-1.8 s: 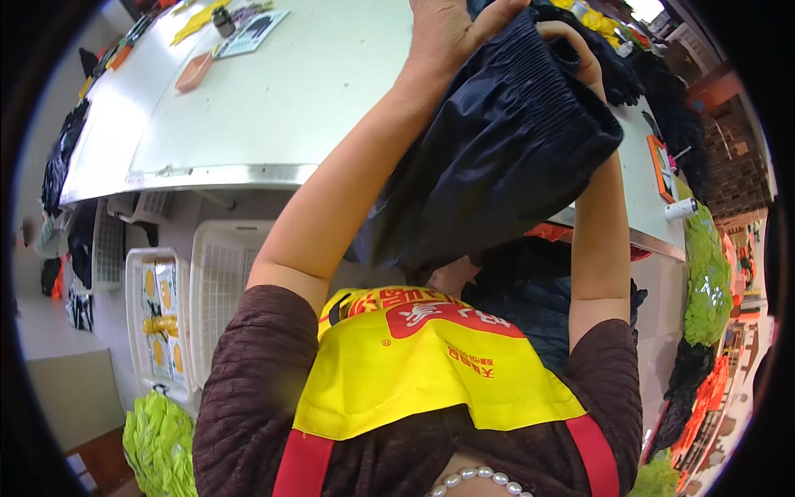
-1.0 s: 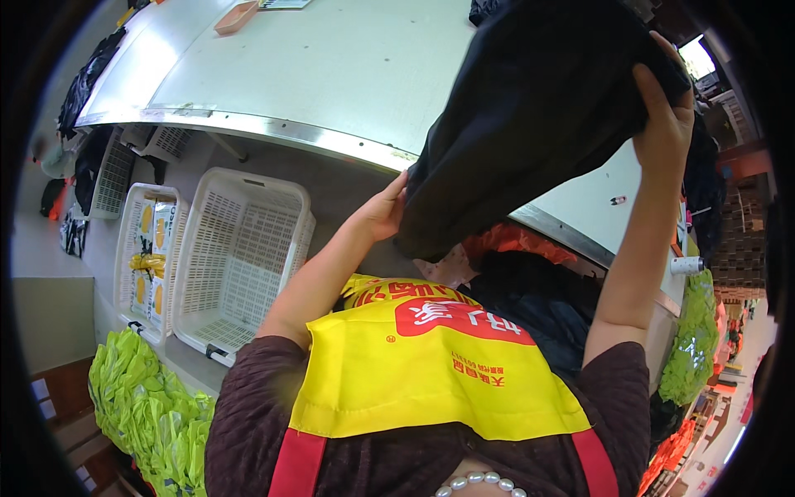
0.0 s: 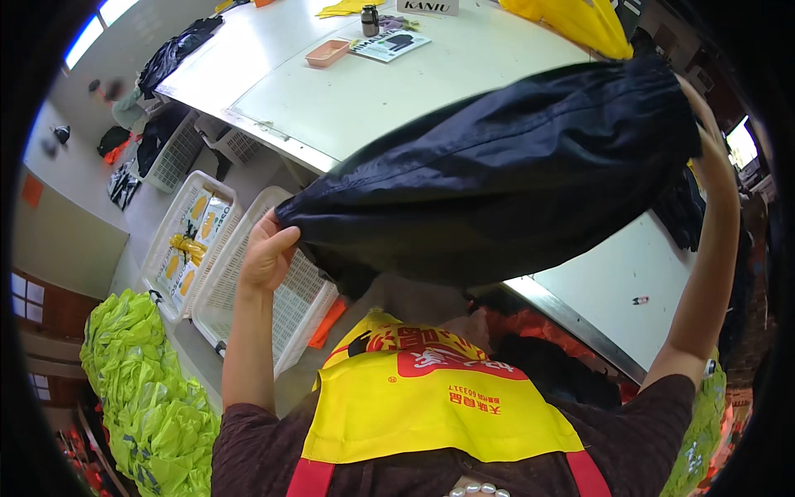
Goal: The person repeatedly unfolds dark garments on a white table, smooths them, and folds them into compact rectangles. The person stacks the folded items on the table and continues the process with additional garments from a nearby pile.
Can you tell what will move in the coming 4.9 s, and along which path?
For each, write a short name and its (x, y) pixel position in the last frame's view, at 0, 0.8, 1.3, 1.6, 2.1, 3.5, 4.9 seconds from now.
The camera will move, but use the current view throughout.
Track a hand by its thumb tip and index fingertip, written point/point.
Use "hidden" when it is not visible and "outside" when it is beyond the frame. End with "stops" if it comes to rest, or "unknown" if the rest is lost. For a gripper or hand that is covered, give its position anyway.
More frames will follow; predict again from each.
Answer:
dark navy pants: (491, 180) outside (441, 163) (453, 163) (437, 150) (479, 215) (397, 118)
small thread snips: (641, 301) (641, 301) (641, 301) (641, 301) (641, 301) (624, 313) (350, 65)
left hand: (295, 221)/(301, 206) outside (484, 257)/(485, 237) (431, 181)/(432, 171) (315, 108)/(318, 101) (291, 102)/(289, 104) (351, 83)/(352, 82)
right hand: (670, 113)/(655, 83) (686, 58)/(687, 47) (561, 238)/(564, 217) (516, 250)/(529, 236) (551, 261)/(556, 244) (625, 322)/(626, 324) (367, 75)/(368, 74)

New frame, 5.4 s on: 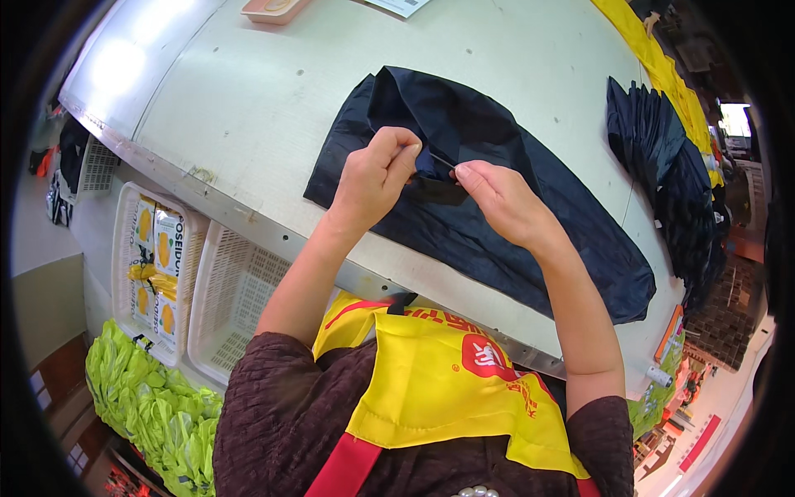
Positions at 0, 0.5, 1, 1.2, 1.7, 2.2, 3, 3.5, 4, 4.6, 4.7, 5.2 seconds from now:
dark navy pants: (484, 230) (475, 239) (485, 236) (493, 221) (490, 205) (531, 235) (519, 248) (561, 292) (570, 298) (574, 303) (575, 303) (595, 302)
small thread snips: (447, 165) (445, 175) (475, 159) (550, 200) (587, 315) (580, 313) (538, 327) (635, 325) (632, 315) (625, 306) (624, 303) (632, 326)
left hand: (415, 148)/(412, 146) (418, 150)/(415, 145) (372, 133)/(370, 128) (255, 142)/(254, 139) (265, 238)/(258, 239) (304, 119)/(301, 124) (333, 189)/(323, 164) (586, 250)/(586, 238) (619, 295)/(614, 289) (621, 292)/(617, 288) (621, 293)/(618, 289) (624, 246)/(617, 253)
right hand: (460, 173)/(462, 185) (448, 179)/(449, 182) (477, 162)/(465, 161) (542, 207)/(530, 199) (567, 317)/(580, 310) (575, 315)/(581, 310) (520, 332)/(524, 328) (627, 325)/(620, 321) (627, 318)/(619, 317) (620, 309)/(616, 308) (620, 307)/(615, 306) (628, 327)/(635, 327)

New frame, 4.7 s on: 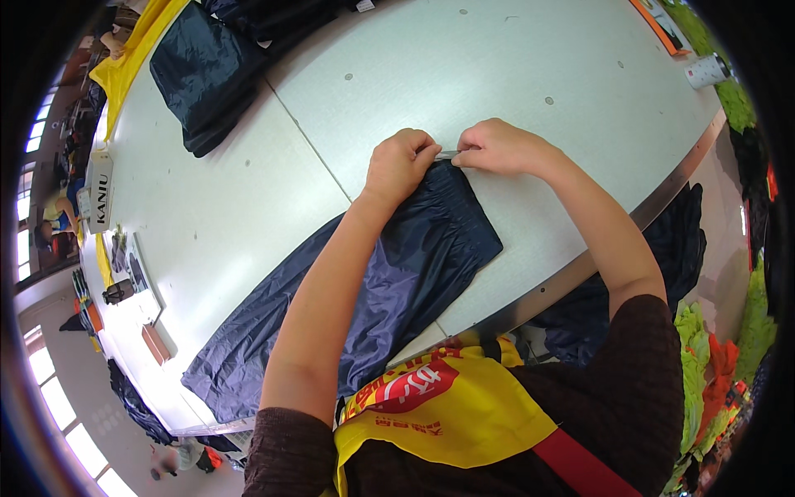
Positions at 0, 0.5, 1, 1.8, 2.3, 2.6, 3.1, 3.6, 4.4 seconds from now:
dark navy pants: (373, 286) (336, 303) (305, 342) (276, 363) (270, 369) (257, 372) (247, 352) (239, 363) (239, 342)
small thread snips: (452, 154) (558, 111) (569, 119) stops
left hand: (436, 149)/(429, 150) (252, 250)/(271, 250) (274, 359)/(252, 354) (244, 410)/(237, 404) (253, 417)/(242, 404) (223, 406)/(222, 403) (206, 384)/(199, 380) (214, 411)/(215, 407) (202, 378)/(204, 381)
right hand: (461, 162)/(469, 157) (556, 117)/(567, 100) (437, 162)/(445, 145) (418, 253)/(404, 215) (455, 260)/(437, 251) (421, 244)/(438, 227) (414, 183)/(439, 158) (430, 168)/(456, 150) (432, 168)/(458, 151)

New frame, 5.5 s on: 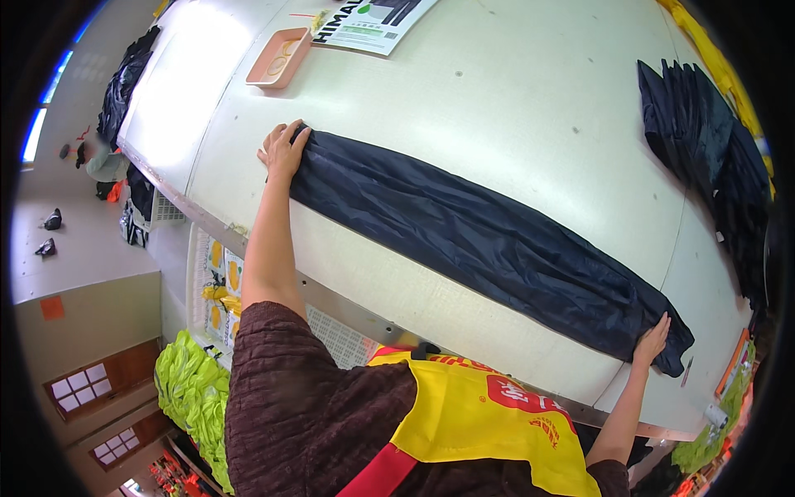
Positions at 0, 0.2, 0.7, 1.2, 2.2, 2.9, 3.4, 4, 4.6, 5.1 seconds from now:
dark navy pants: (478, 239) (479, 237) (501, 255) (550, 273) (650, 356) (657, 331) (613, 303) (598, 329) (602, 339) (703, 312)
left hand: (306, 131)/(298, 124) (303, 123)/(300, 124) (315, 163)/(304, 145) (300, 181)/(284, 182) (701, 300)/(731, 277) (572, 297)/(583, 265) (498, 278)/(475, 253) (632, 305)/(636, 280) (600, 332)/(624, 306) (525, 255)/(509, 226)
right hand: (656, 327)/(668, 313) (658, 329)/(670, 313) (659, 332)/(670, 315) (627, 313)/(646, 299) (471, 321)/(487, 275) (643, 322)/(658, 310) (629, 307)/(643, 282) (548, 277)/(530, 267) (627, 308)/(640, 287) (706, 313)/(697, 284)

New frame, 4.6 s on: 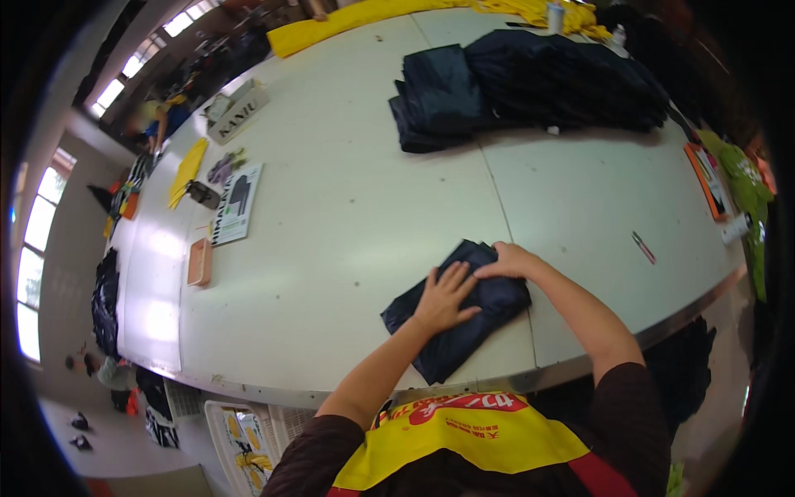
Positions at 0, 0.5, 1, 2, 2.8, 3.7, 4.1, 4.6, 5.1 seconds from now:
dark navy pants: (457, 311) (455, 217) (437, 79) (493, 197) stops
dark navy pants: hidden hidden hidden (616, 455) (683, 410) (527, 448) outside outside outside
left hand: (474, 308)/(473, 272) (366, 301)/(336, 291) (369, 306)/(348, 297) (431, 326)/(417, 306) (559, 380)/(557, 362) (477, 424)/(481, 415) outside outside outside
right hand: (482, 271)/(499, 245) (503, 200)/(486, 194) (458, 94)/(454, 108) (571, 461)/(568, 463) (666, 415)/(662, 424) outside outside outside outside

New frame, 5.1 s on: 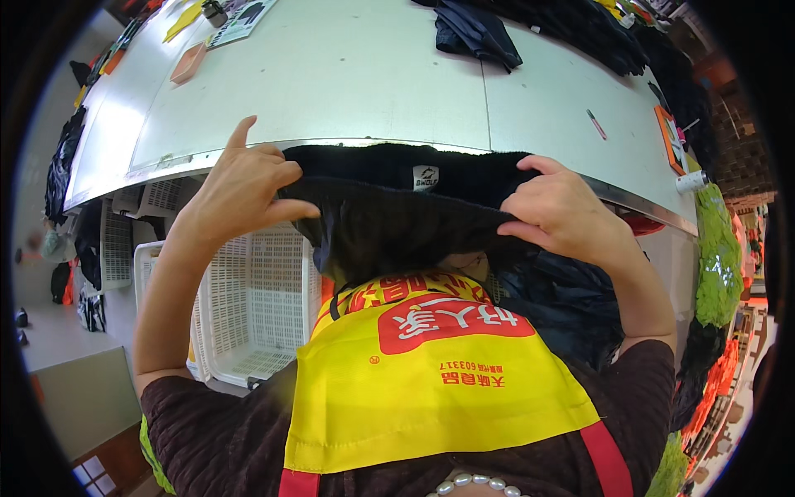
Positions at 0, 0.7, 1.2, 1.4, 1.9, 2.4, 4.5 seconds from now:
dark navy pants: (404, 211) (440, 207) (471, 189) (475, 174) (409, 153) (496, 120) (155, 15)
left hand: (315, 209)/(282, 193) (241, 163)/(213, 153) (342, 168)/(338, 136) (347, 107)/(345, 102) (495, 185)/(476, 136) (373, 185)/(401, 206) (148, 22)/(141, 10)
right hand: (509, 232)/(522, 220) (604, 232)/(636, 210) (625, 213)/(655, 192) (606, 114)/(619, 102) (466, 125)/(467, 59) (605, 76)/(594, 11) unknown

